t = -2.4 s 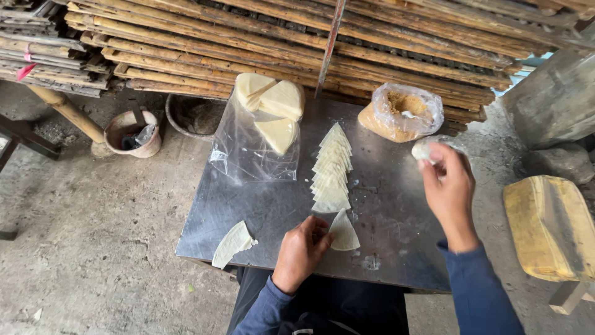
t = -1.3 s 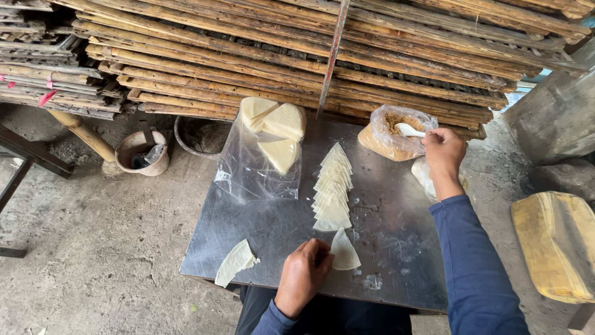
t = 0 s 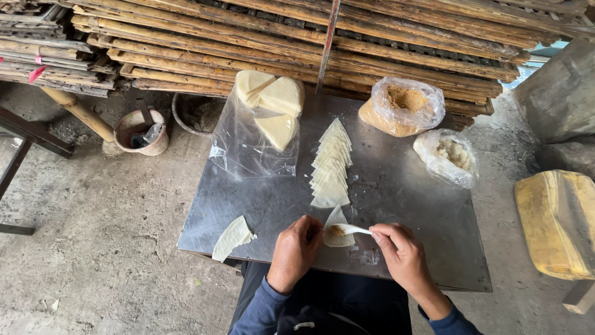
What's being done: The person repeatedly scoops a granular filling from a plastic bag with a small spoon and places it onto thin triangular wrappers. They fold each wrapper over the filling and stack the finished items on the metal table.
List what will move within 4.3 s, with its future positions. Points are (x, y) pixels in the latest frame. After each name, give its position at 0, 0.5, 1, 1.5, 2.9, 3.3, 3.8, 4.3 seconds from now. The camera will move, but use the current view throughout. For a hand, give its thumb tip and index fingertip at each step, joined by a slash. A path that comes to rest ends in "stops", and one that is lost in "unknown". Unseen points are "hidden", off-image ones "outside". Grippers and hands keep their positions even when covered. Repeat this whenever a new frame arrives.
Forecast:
small white plastic spoon: (351, 230) (346, 232) (347, 223) (419, 99) (407, 108) stops
left hand: (322, 233)/(318, 227) (322, 234)/(317, 227) (322, 233)/(319, 228) (320, 236)/(320, 228) (331, 240)/(326, 233) (332, 243)/(332, 235) (330, 241)/(331, 230) (330, 236)/(332, 228)
right hand: (376, 235)/(375, 229) (371, 244)/(368, 236) (374, 237)/(376, 232) (442, 117)/(434, 105) (347, 240)/(345, 229) (342, 243)/(341, 233) (341, 248)/(342, 235) (345, 235)/(342, 226)

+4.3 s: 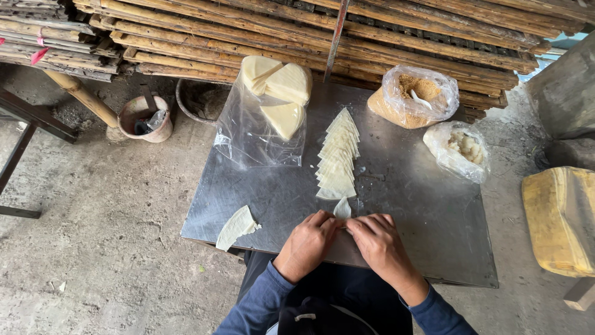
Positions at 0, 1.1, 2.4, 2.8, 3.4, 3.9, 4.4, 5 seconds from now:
thin triangular wrapper: (342, 213) (344, 210) (343, 207) (341, 207) (342, 208) (340, 220) (341, 204) (336, 200)
left hand: (335, 231)/(338, 223) (338, 218)/(340, 212) (339, 212)/(336, 208) (339, 209)/(334, 205) (338, 211)/(336, 207) (334, 227)/(334, 221) (326, 215)/(327, 204) (324, 215)/(326, 205)
right hand: (351, 231)/(348, 221) (350, 229)/(348, 220) (346, 218)/(347, 211) (347, 218)/(346, 206) (349, 215)/(348, 206) (344, 241)/(346, 217) (345, 221)/(350, 189) (343, 206)/(342, 198)

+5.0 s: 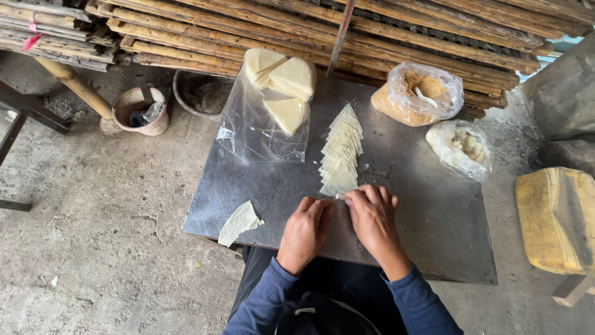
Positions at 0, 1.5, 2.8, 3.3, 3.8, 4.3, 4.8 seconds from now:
thin triangular wrapper: hidden (340, 172) (346, 211) stops
left hand: (329, 211)/(331, 201) (335, 192)/(330, 188) (334, 211)/(327, 202) stops
right hand: (347, 202)/(346, 195) (346, 194)/(342, 179) (416, 155)/(423, 141) (435, 102)/(436, 97) (438, 96)/(441, 95) (442, 101)/(438, 98) (453, 100)/(451, 97)

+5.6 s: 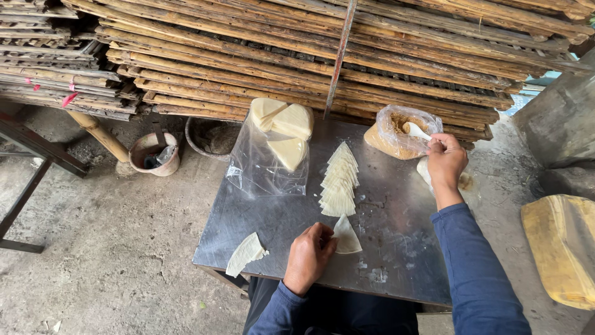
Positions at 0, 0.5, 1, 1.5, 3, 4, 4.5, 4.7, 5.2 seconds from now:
small white plastic spoon: (417, 132) (415, 132) (419, 133) (361, 235) (416, 167) (413, 135) stops
left hand: (335, 241)/(328, 233) (335, 241)/(328, 234) (334, 243)/(327, 234) (329, 244)/(323, 237) (325, 239)/(323, 233) (332, 244)/(330, 238) (338, 245)/(337, 237) (340, 246)/(338, 238) (340, 254)/(341, 242)
right hand: (434, 140)/(432, 137) (429, 140)/(429, 137) (440, 147)/(440, 143) (387, 240)/(383, 236) (445, 185)/(443, 183) (359, 250)/(357, 242) (355, 244)/(352, 234) (353, 247)/(351, 235) (350, 253)/(347, 243)

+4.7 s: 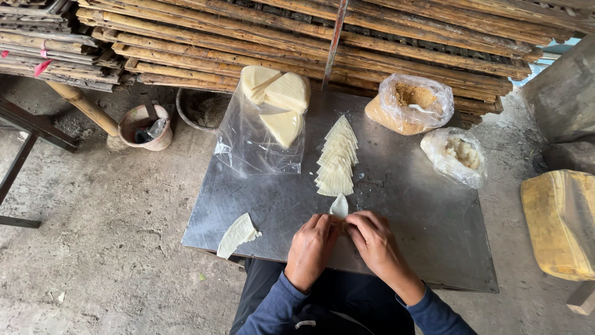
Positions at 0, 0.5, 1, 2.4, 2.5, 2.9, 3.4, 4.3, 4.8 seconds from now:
left hand: (337, 229)/(335, 221) (337, 238)/(338, 225) (337, 241)/(339, 226) (336, 225)/(335, 219) (337, 223)/(337, 218) (337, 222)/(337, 219) (337, 218)/(336, 214) (336, 213)/(334, 211) (337, 210)/(334, 207)
right hand: (351, 229)/(349, 218) (348, 236)/(344, 225) (350, 232)/(346, 224) (344, 228)/(343, 221) (344, 227)/(344, 222) (341, 229)/(345, 223) (340, 226)/(341, 218) (342, 221)/(343, 215) (343, 217)/(344, 213)

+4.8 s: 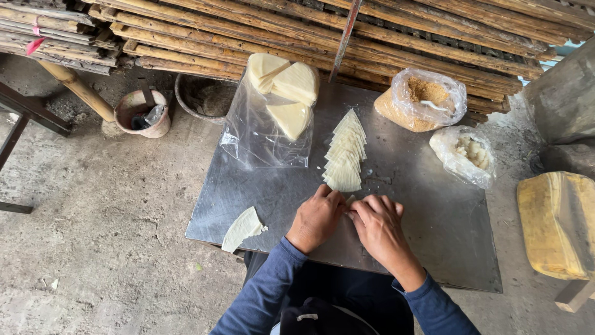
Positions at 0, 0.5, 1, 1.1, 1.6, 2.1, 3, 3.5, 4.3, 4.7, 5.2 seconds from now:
thin triangular wrapper: (349, 204) (349, 202) (349, 204) (348, 211) (344, 209) (341, 223) (343, 310) hidden hidden hidden hidden
thin triangular wrapper: hidden hidden hidden hidden hidden hidden (345, 181) (345, 181) (340, 170) (359, 159) (344, 191)
left hand: (343, 206)/(341, 203) (343, 203)/(342, 199) (344, 207)/(342, 202) (342, 214)/(341, 210) (333, 205)/(336, 196) (331, 205)/(333, 196) (330, 205)/(331, 195) (330, 203)/(331, 194) (327, 185)/(322, 183) (328, 187)/(325, 180) (333, 193)/(332, 189)
right hand: (350, 214)/(351, 210) (352, 211)/(352, 205) (353, 212)/(353, 206) (353, 220)/(353, 215) (341, 225)/(353, 198) (335, 255)/(348, 220) (352, 308)/(352, 299) (339, 262)/(341, 254) (339, 192)/(339, 182) (365, 154)/(364, 153) (361, 194)/(359, 188)

